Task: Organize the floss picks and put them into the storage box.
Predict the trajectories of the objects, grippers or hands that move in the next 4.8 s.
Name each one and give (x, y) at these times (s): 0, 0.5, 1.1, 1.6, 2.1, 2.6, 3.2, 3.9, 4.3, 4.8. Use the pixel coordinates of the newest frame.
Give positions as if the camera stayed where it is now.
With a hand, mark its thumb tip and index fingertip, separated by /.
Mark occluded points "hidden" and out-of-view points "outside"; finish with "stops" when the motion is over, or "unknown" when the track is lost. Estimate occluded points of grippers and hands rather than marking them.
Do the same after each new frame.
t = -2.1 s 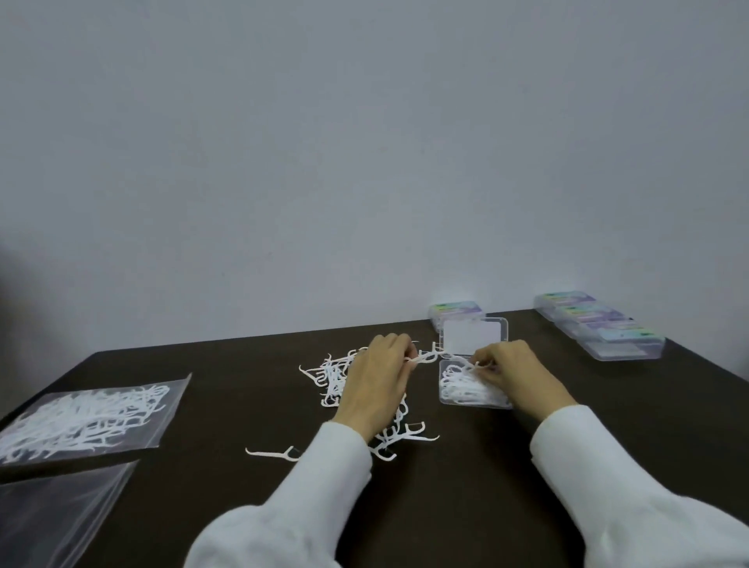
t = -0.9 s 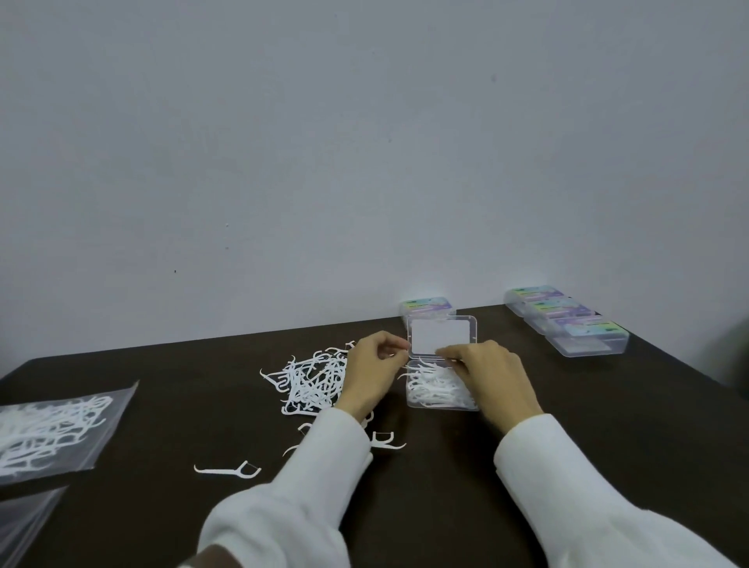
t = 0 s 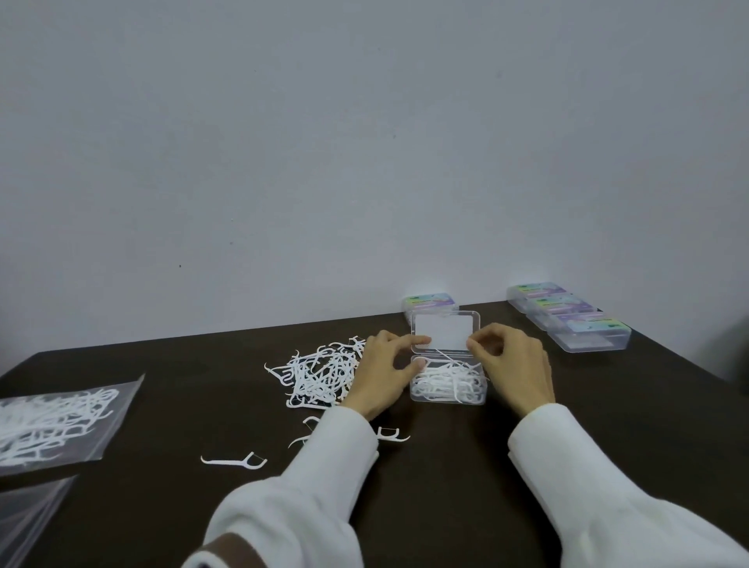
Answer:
left hand: (426, 356)/(430, 335) (426, 359)/(434, 351) (444, 376)/(434, 356) (417, 355)/(420, 354) (422, 342)/(422, 342) (432, 353)/(441, 351) (430, 342)/(439, 356) (426, 359)/(436, 357) (425, 363)/(436, 364) (380, 358)/(402, 354)
right hand: (468, 337)/(470, 337) (474, 372)/(461, 360) (468, 375)/(464, 373) (466, 374)/(464, 371) (455, 367)/(457, 366) (473, 364)/(477, 359) (464, 360)/(468, 358) (462, 365)/(465, 365) (449, 371)/(454, 375) (444, 401)/(444, 403)

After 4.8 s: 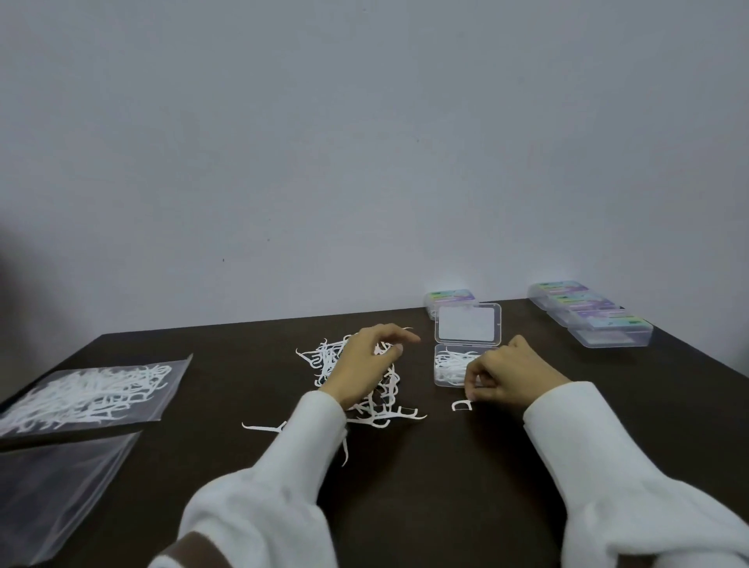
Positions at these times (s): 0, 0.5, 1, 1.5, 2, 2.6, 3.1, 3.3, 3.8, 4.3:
pile of white floss picks: (358, 375) (358, 375) (358, 375) (358, 375) (338, 373) (339, 375) (340, 374) (346, 372) (350, 357) (350, 357)
single white floss pick: (264, 427) (264, 427) (271, 429) (277, 430) (329, 389) hidden hidden hidden hidden hidden
single white floss pick: (467, 404) (449, 406) (455, 356) hidden hidden hidden hidden hidden hidden hidden
small bunch of white floss picks: hidden hidden hidden hidden hidden hidden hidden (410, 362) (453, 324) (484, 334)
left hand: (400, 343)/(420, 340) (322, 420)/(361, 382) (374, 410)/(392, 375) (273, 427)/(303, 384) (318, 400)/(327, 381) (337, 387)/(345, 375) (319, 389)/(336, 377) (320, 412)/(336, 385) (358, 339)/(363, 330) (388, 316)/(392, 316)
right hand: (459, 386)/(459, 387) (448, 392)/(449, 388) (450, 346)/(452, 341) (362, 409)/(359, 374) (346, 405)/(357, 373) (379, 395)/(370, 382) (401, 417)/(402, 401) (402, 362)/(407, 357) (457, 332)/(462, 332) (479, 344)/(485, 343)

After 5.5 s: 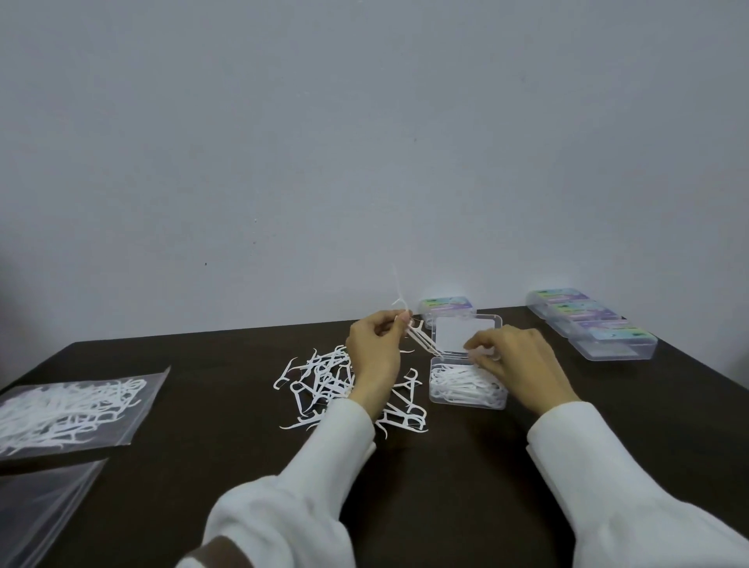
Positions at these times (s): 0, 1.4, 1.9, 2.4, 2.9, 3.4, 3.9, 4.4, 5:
small bunch of white floss picks: (413, 324) (452, 365) hidden hidden hidden hidden hidden hidden hidden
left hand: (405, 309)/(407, 311) (425, 354)/(439, 349) (426, 355)/(437, 356) (459, 373)/(443, 357) (423, 356)/(433, 350) (414, 353)/(422, 351) (343, 402)/(333, 361) (341, 411)/(321, 352) (324, 409)/(324, 364)
right hand: (468, 350)/(463, 340) (484, 367)/(479, 355) (481, 371)/(483, 369) (470, 379)/(479, 376) (485, 376)/(480, 373) (475, 364)/(466, 364) (369, 432)/(383, 365) (364, 405)/(358, 378) (372, 387)/(368, 378)

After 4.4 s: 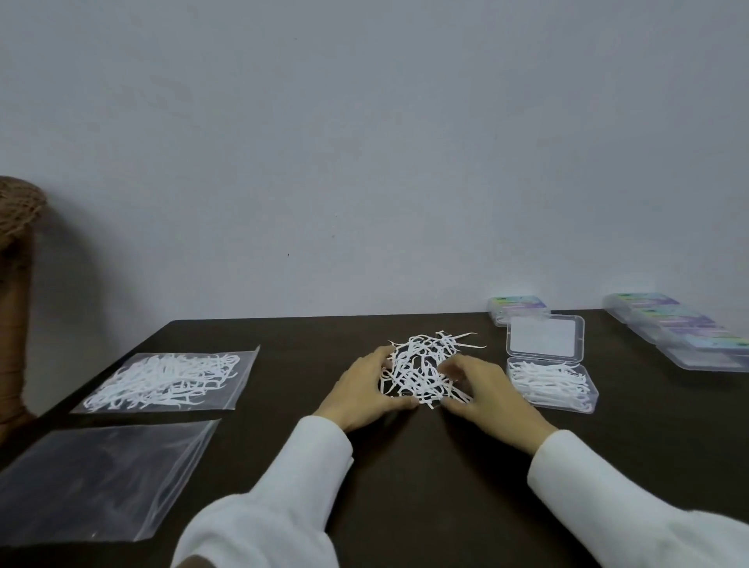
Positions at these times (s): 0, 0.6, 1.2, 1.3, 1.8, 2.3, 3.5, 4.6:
few tangled white floss picks: hidden hidden hidden hidden (475, 375) (490, 355) (541, 325) (516, 315)
left hand: (420, 397)/(397, 342) (402, 394)/(400, 353) (406, 394)/(413, 365) (422, 398)/(414, 364) (407, 373)/(413, 364) (402, 354)/(411, 345) (531, 319)/(529, 306) (502, 306)/(498, 297)
right hand: (442, 394)/(435, 368) (448, 378)/(443, 369) (458, 398)/(455, 387) (462, 395)/(456, 388) (476, 382)/(471, 367) (512, 368)/(501, 352) (569, 349)/(569, 345) (557, 376)/(558, 369)

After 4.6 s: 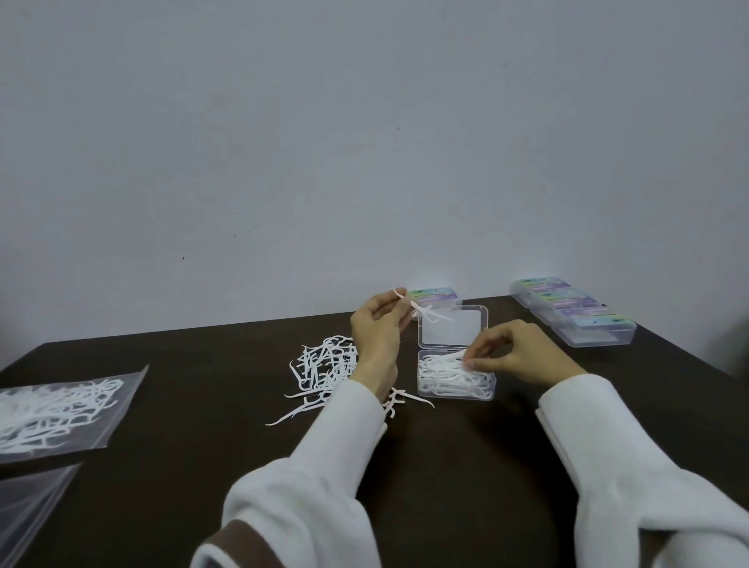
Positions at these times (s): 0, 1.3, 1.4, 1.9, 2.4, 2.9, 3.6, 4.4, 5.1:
clear plastic box filled with floss picks: (455, 363) (455, 363) (455, 363) (455, 363) (455, 363) (457, 371) (460, 374) (443, 352) (438, 317)
few tangled white floss picks: (423, 309) (451, 321) (451, 320) (449, 340) hidden hidden hidden hidden hidden
left hand: (408, 301)/(405, 292) (436, 321)/(433, 320) (433, 320)/(431, 319) (443, 342)/(440, 339) (410, 324)/(408, 318) (430, 323)/(446, 333) (440, 362)/(447, 340) (403, 316)/(406, 307) (396, 314)/(406, 300)
right hand: (461, 367)/(461, 360) (473, 310)/(477, 309) (476, 305)/(481, 306) (489, 304)/(492, 302) (479, 329)/(483, 334) (468, 327)/(452, 343) (468, 356)/(448, 345) (443, 338)/(437, 328) (436, 315)/(430, 309)

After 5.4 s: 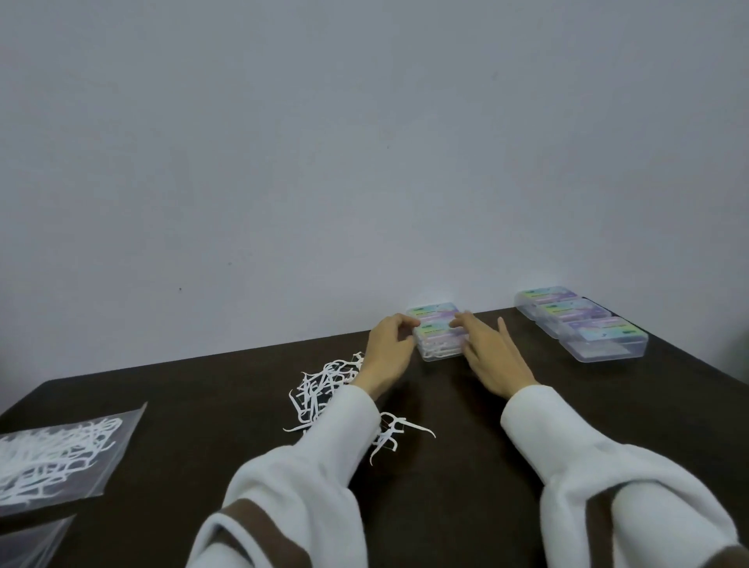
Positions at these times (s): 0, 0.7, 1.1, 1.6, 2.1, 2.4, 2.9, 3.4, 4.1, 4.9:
empty clear plastic box with label: (605, 341) (594, 338) (567, 345) (496, 369) (443, 374) (451, 376) (449, 363) (415, 388) (434, 391) (438, 389)
left hand: (406, 338)/(417, 325) (565, 357)/(564, 325) (548, 362)/(541, 331) (484, 373)/(466, 343) (420, 375)/(413, 351) (425, 384)/(427, 357) (412, 364)/(422, 361) (410, 357)/(404, 352) (430, 392)/(426, 361) (404, 375)/(411, 344)
right hand: (467, 339)/(451, 321) (604, 340)/(612, 319) (565, 348)/(577, 324) (484, 380)/(497, 340) (443, 386)/(457, 341) (437, 376)/(453, 331) (438, 387)/(457, 323) (403, 432)/(408, 367) (455, 382)/(452, 347) (440, 397)/(445, 350)

